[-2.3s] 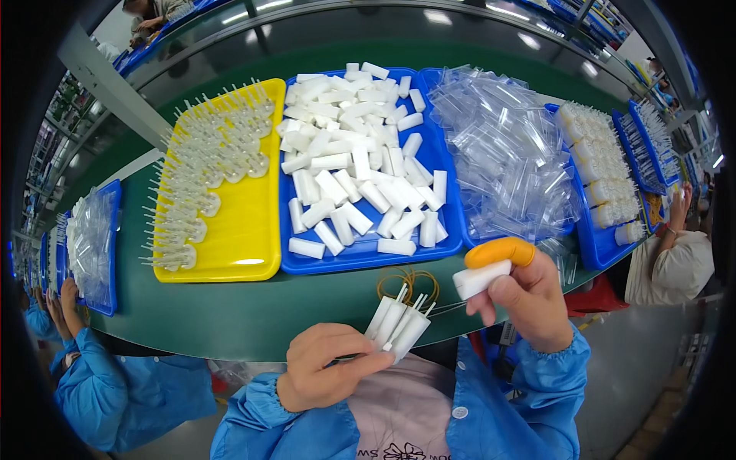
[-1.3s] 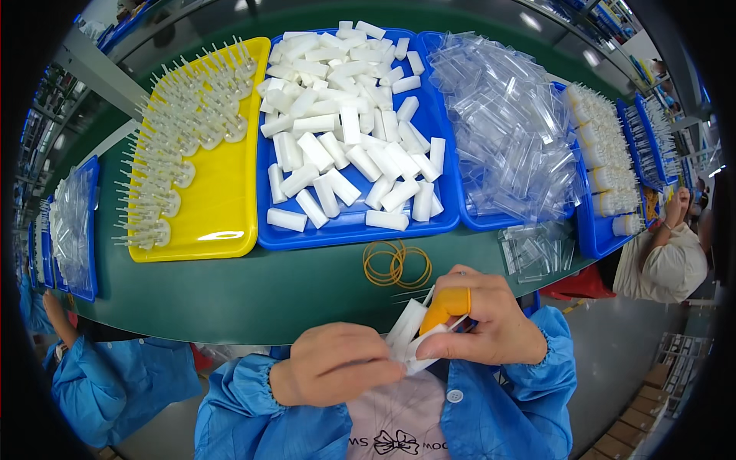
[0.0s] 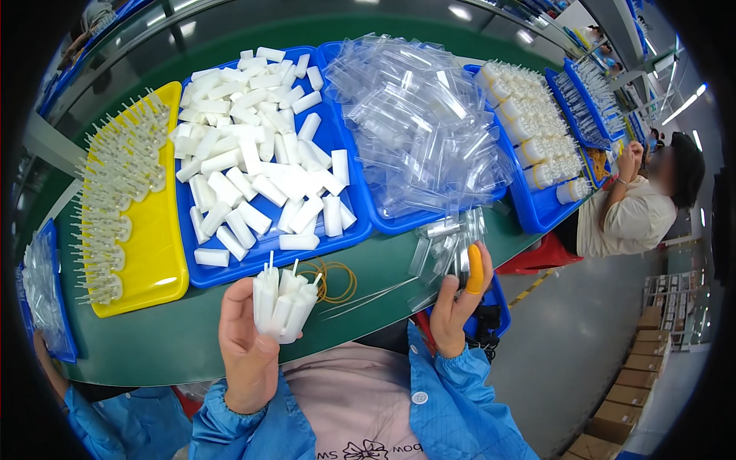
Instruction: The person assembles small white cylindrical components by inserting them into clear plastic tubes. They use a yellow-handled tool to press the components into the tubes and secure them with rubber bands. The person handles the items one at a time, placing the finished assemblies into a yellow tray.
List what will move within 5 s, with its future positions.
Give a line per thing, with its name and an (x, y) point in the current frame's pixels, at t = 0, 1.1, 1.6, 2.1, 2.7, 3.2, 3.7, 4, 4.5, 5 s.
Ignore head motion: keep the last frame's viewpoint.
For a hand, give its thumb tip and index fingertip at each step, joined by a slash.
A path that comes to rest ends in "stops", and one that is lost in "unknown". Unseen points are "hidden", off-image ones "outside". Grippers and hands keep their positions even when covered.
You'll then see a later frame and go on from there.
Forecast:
white pronged holder with white inserts: (282, 305) (319, 326) (361, 345) (353, 349) (356, 349) (353, 340) (356, 352) (350, 349) (364, 357) (300, 320)
clear plastic sleeve: hidden (433, 322) (413, 334) (397, 358) (395, 345) (394, 341) (393, 353) (392, 354) (378, 364) hidden
left hand: (269, 338)/(253, 272) (316, 363)/(280, 296) (353, 370)/(339, 333) (347, 372)/(346, 349) (342, 373)/(325, 316) (336, 371)/(325, 325) (339, 384)/(330, 339) (336, 383)/(323, 340) (345, 386)/(336, 348) (283, 354)/(266, 316)
right hand: (452, 275)/(478, 249) (422, 337)/(442, 319) (425, 344)/(453, 304) (404, 372)/(431, 331) (415, 344)/(421, 313) (415, 344)/(423, 323) (422, 352)/(426, 336) (419, 358)/(425, 341) (399, 372)/(404, 353) (389, 315)/(391, 292)

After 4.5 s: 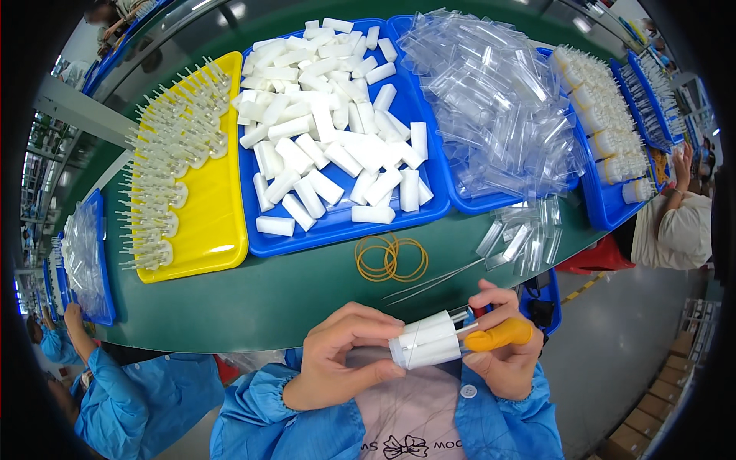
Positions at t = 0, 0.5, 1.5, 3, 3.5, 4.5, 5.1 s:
white pronged holder with white inserts: (427, 342) (365, 298) (306, 297) (269, 304) (332, 309) (377, 311) (387, 299)
clear plastic sleeve: hidden hidden (406, 232) (361, 253) (411, 292) (410, 298) (426, 295)
left hand: (402, 371)/(400, 330) (342, 333)/(329, 291) (283, 326)/(277, 286) (248, 337)/(241, 294) (316, 340)/(292, 292) (363, 346)/(362, 310) (369, 334)/(353, 289)
right hand: (459, 361)/(468, 342) (457, 300)/(462, 276) (442, 252)/(451, 256) (381, 270)/(389, 254) (443, 282)/(437, 265) (439, 288)/(438, 264) (448, 291)/(457, 268)

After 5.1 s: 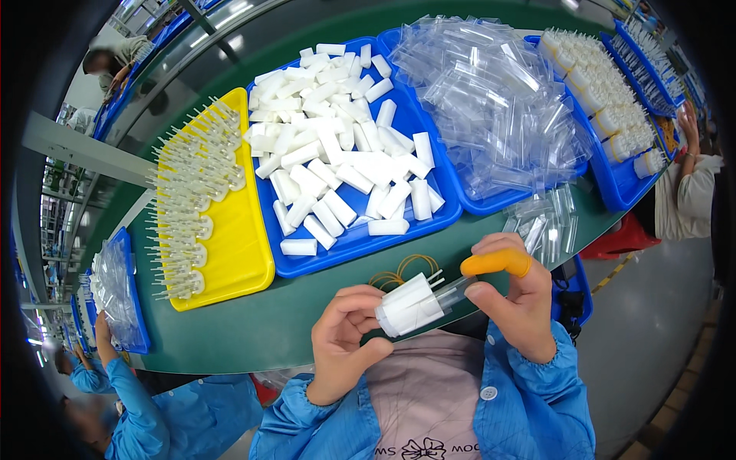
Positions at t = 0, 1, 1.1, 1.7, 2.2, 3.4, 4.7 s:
white pronged holder with white inserts: (409, 306) (390, 304) (386, 304) (399, 301) (423, 317) (447, 320) (438, 314)
clear plastic sleeve: hidden hidden hidden (548, 270) (485, 286) (475, 299) (449, 319)
left hand: (395, 340)/(376, 299) (362, 330)/(352, 299) (356, 328)/(347, 297) (373, 330)/(360, 295) (411, 353)/(388, 310) (431, 349)/(432, 312) (419, 351)/(410, 305)
right hand: (466, 292)/(473, 269) (532, 267)/(529, 242) (546, 257)/(538, 236) (550, 256)/(561, 226) (497, 278)/(504, 242) (484, 297)/(486, 267) (467, 322)/(475, 303)

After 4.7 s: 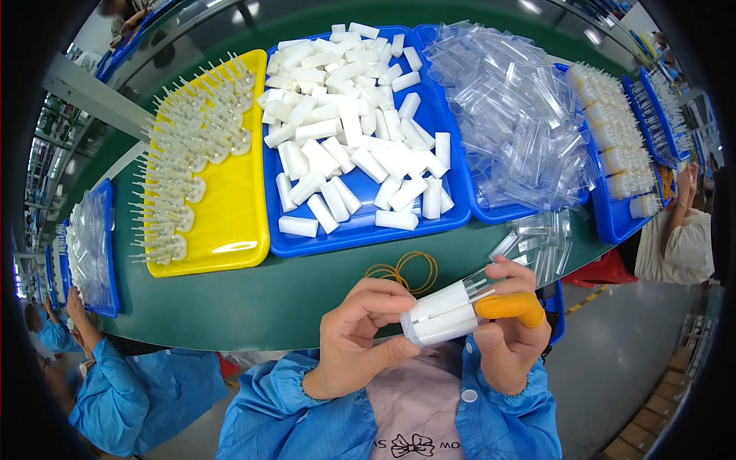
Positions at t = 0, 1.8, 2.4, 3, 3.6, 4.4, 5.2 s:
white pronged holder with white inserts: (440, 316) (443, 308) (450, 309) (446, 302) (447, 312) (403, 284) (451, 313)
clear plastic sleeve: hidden (494, 297) (485, 312) (493, 308) (465, 325) hidden hidden
clear plastic sleeve: hidden hidden hidden hidden hidden (529, 234) (513, 297)
left hand: (417, 351)/(413, 304) (425, 343)/(421, 311) (427, 348)/(455, 319) (421, 337)/(418, 287) (418, 344)/(414, 294) (380, 316)/(368, 267) (430, 346)/(422, 317)
right hand: (468, 327)/(479, 310) (509, 280)/(507, 268) (498, 304)/(506, 291) (506, 311)/(518, 285) (482, 329)/(494, 306) (520, 256)/(533, 230) (538, 276)/(534, 274)

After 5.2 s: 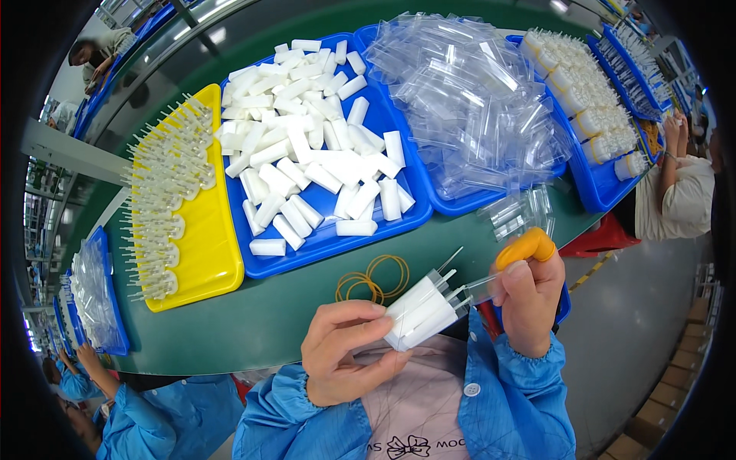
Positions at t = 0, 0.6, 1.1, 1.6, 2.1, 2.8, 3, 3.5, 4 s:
white pronged holder with white inserts: (420, 313) (427, 312) (434, 330) (420, 336) (391, 339) (288, 327) (348, 333) (342, 341) (335, 352)
clear plastic sleeve: (483, 289) (463, 307) (452, 330) hidden hidden hidden hidden hidden hidden
orange rubber band: (359, 291) (359, 291) (359, 291) (359, 291) (359, 291) (362, 295) (362, 307) (381, 337) (391, 345)
left hand: (406, 348)/(387, 321) (404, 348)/(419, 311) (414, 363)/(416, 315) (411, 343)/(445, 309) (386, 351)/(419, 316) (334, 338)/(293, 267) (385, 354)/(356, 279) (404, 372)/(403, 328) (354, 387)/(354, 332)
right hand: (507, 263)/(504, 261) (476, 294)/(486, 283) (462, 327)/(475, 304) (421, 375)/(425, 295) (399, 365)/(370, 356) (379, 288)/(389, 278) (379, 302)/(386, 291) (375, 383)/(363, 371) (399, 379)/(410, 357)

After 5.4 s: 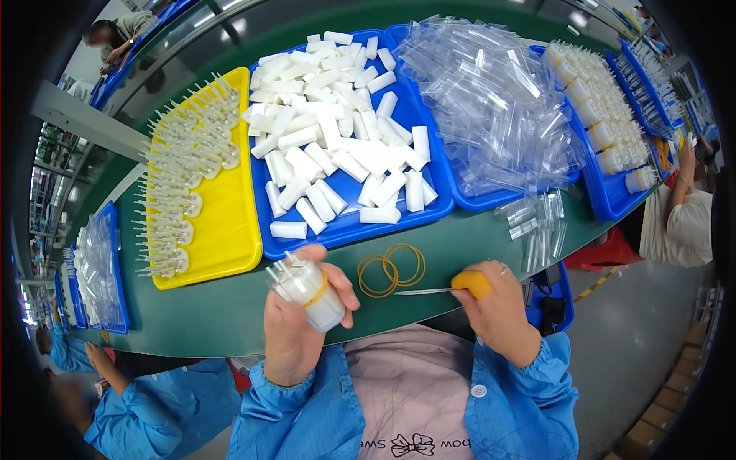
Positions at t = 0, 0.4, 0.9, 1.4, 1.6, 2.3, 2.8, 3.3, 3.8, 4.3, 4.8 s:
white pronged holder with white inserts: (311, 294) (388, 311) (405, 316) (402, 318) (399, 316) (397, 317) (407, 321) (414, 332) (413, 328) (418, 324) (378, 304)
orange rubber band: (315, 294) (378, 331) (397, 321) (394, 324) (391, 322) (389, 323) (410, 336) (414, 348) (416, 336) (421, 338) (380, 308)
metal tweezers: (439, 290) (488, 281) (496, 281) (490, 278) (500, 275) (486, 266) (520, 261) (504, 268) (504, 261) (487, 270) (451, 279)
left hand: (285, 303)/(324, 246) (404, 343)/(399, 282) (430, 342)/(420, 279) (422, 336)/(411, 281) (420, 339)/(412, 282) (421, 342)/(411, 285) (402, 337)/(427, 294) (398, 336)/(431, 303) (390, 301)/(440, 300) (407, 315)/(435, 300) (340, 271)/(402, 266)
right hand: (458, 293)/(460, 282) (473, 286)/(476, 280) (461, 303)/(456, 289) (469, 293)/(465, 281) (483, 286)/(479, 274) (456, 287)/(451, 273) (486, 278)/(481, 265) (461, 301)/(457, 287) (477, 278)/(470, 265) (453, 299)/(451, 288) (476, 276)/(475, 258)

